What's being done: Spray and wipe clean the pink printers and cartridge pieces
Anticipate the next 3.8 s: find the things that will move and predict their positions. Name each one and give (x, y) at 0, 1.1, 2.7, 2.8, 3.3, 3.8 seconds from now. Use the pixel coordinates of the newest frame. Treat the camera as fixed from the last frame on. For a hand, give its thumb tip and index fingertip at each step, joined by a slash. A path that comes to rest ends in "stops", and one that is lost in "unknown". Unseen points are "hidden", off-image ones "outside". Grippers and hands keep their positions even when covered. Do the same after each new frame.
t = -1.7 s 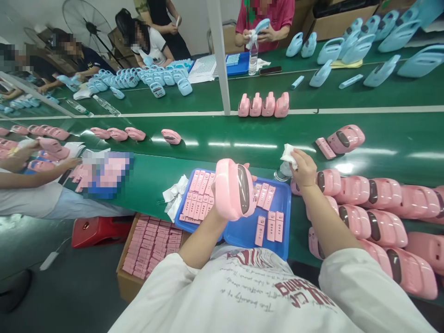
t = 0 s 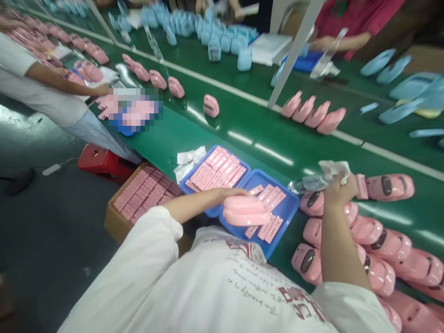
white wiping cloth: (336, 170) (274, 212) (318, 231) (316, 233) (297, 245) (282, 254)
pink printer with handle: (246, 211) (266, 176) (285, 204) (282, 206) (279, 210) (265, 227)
left hand: (250, 194)/(254, 195) (271, 163)/(282, 179) unknown
right hand: (347, 169)/(336, 169) (269, 207)/(285, 190) (291, 219)/(323, 190) (285, 221)/(313, 190) (277, 229)/(299, 193) (275, 237)/(267, 226)

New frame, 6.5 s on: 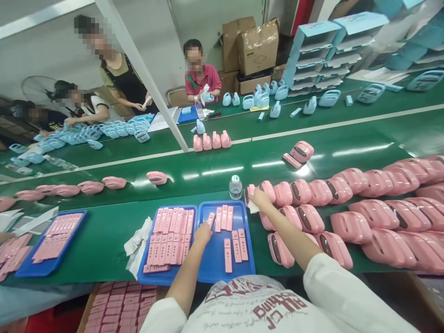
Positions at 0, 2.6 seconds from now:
pink printer with handle: (157, 178) (184, 188)
pink cartridge piece: (211, 220) (231, 161)
left hand: (214, 230)/(210, 226) (177, 189)/(180, 188)

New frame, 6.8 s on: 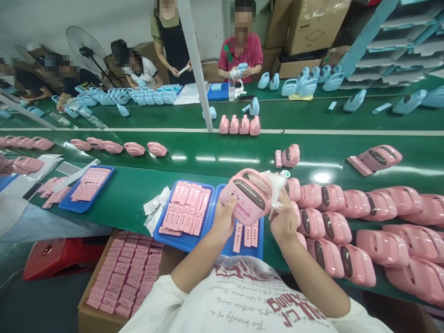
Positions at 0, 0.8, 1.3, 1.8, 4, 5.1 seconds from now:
white wiping cloth: (276, 188) (271, 182) (251, 190) (262, 189) (300, 197) (254, 148)
pink printer with handle: (247, 196) (238, 202) (251, 214) (248, 202) (212, 195) (187, 209)
pink printer with handle: (292, 190) (292, 190) (292, 190) (292, 190) (291, 188) (253, 153)
left hand: (238, 195)/(237, 189) (232, 198)/(225, 193) (248, 211)/(237, 195) (241, 198)/(233, 189) (208, 197)/(202, 190) (181, 210)/(179, 207)
right hand: (277, 197)/(262, 178) (278, 185)/(265, 185) (260, 194)/(246, 183) (271, 203)/(259, 188) (294, 186)/(299, 187) (249, 143)/(252, 143)

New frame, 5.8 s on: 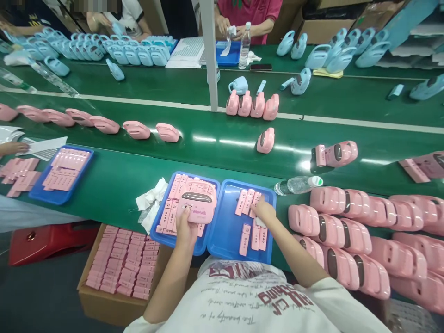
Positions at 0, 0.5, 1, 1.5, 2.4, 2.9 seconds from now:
white wiping cloth: (260, 220) (252, 166) (253, 154) (272, 187) (291, 235) (328, 214)
pink printer with handle: (197, 202) (196, 194) (196, 188) (229, 194) (263, 215) (288, 223)
pink cartridge piece: (255, 203) (251, 157) (251, 146) (265, 150) stops
left hand: (189, 205)/(188, 201) (183, 198)/(185, 192) (181, 204)/(183, 183) (225, 213)/(215, 188) (256, 228)/(255, 212) (281, 241)/(271, 212)
right hand: (253, 205)/(261, 196) (247, 159)/(253, 157) (248, 146)/(256, 141) (277, 199)/(266, 173) (276, 255)/(294, 246) (334, 226)/(287, 202)

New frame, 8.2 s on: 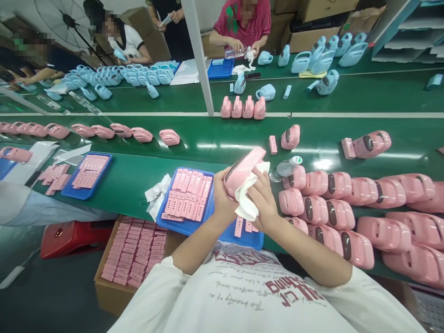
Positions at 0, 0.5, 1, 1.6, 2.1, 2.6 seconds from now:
white wiping cloth: (250, 194) (290, 176) (276, 179) (262, 183) (262, 181) (300, 178)
pink printer with handle: hidden (268, 179) (251, 172) (246, 174) (245, 170) (260, 169)
right hand: (243, 203)/(241, 182) (291, 184)/(275, 177) unknown

